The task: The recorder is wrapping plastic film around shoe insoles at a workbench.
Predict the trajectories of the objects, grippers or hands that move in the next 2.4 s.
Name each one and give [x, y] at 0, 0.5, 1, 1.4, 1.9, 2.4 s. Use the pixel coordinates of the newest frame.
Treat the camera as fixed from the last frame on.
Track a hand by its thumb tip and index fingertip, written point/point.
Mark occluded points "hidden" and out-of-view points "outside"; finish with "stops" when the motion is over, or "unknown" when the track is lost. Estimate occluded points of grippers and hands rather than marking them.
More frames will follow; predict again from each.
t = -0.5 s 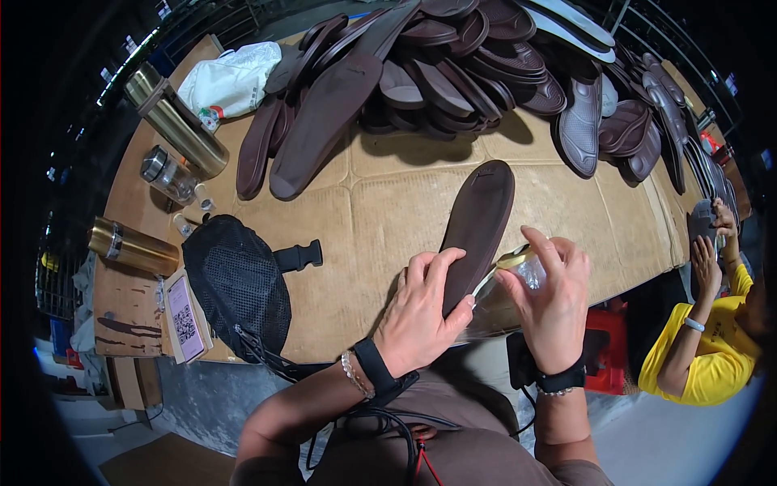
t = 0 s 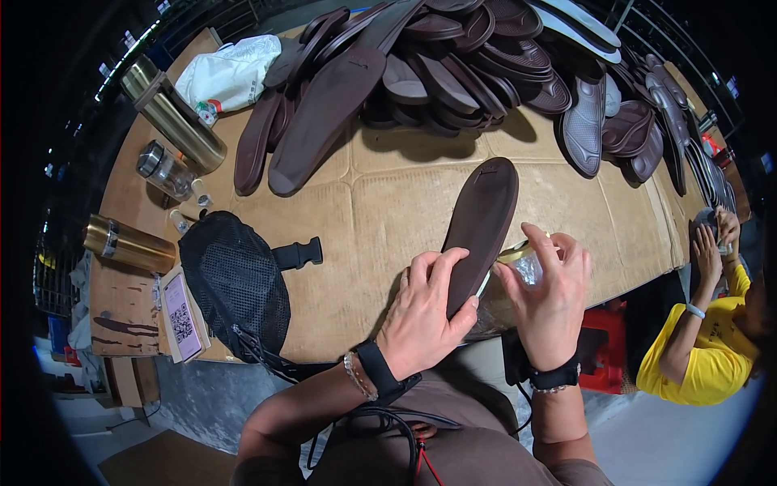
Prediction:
yellow-gold hand tool with clear plastic film: [517, 259] [517, 257] [510, 257] [509, 256] [521, 243] hidden
left hand: [467, 302]/[457, 251] [468, 299]/[458, 245] [471, 277]/[452, 235] [470, 278]/[464, 218] [475, 282]/[464, 222] unknown

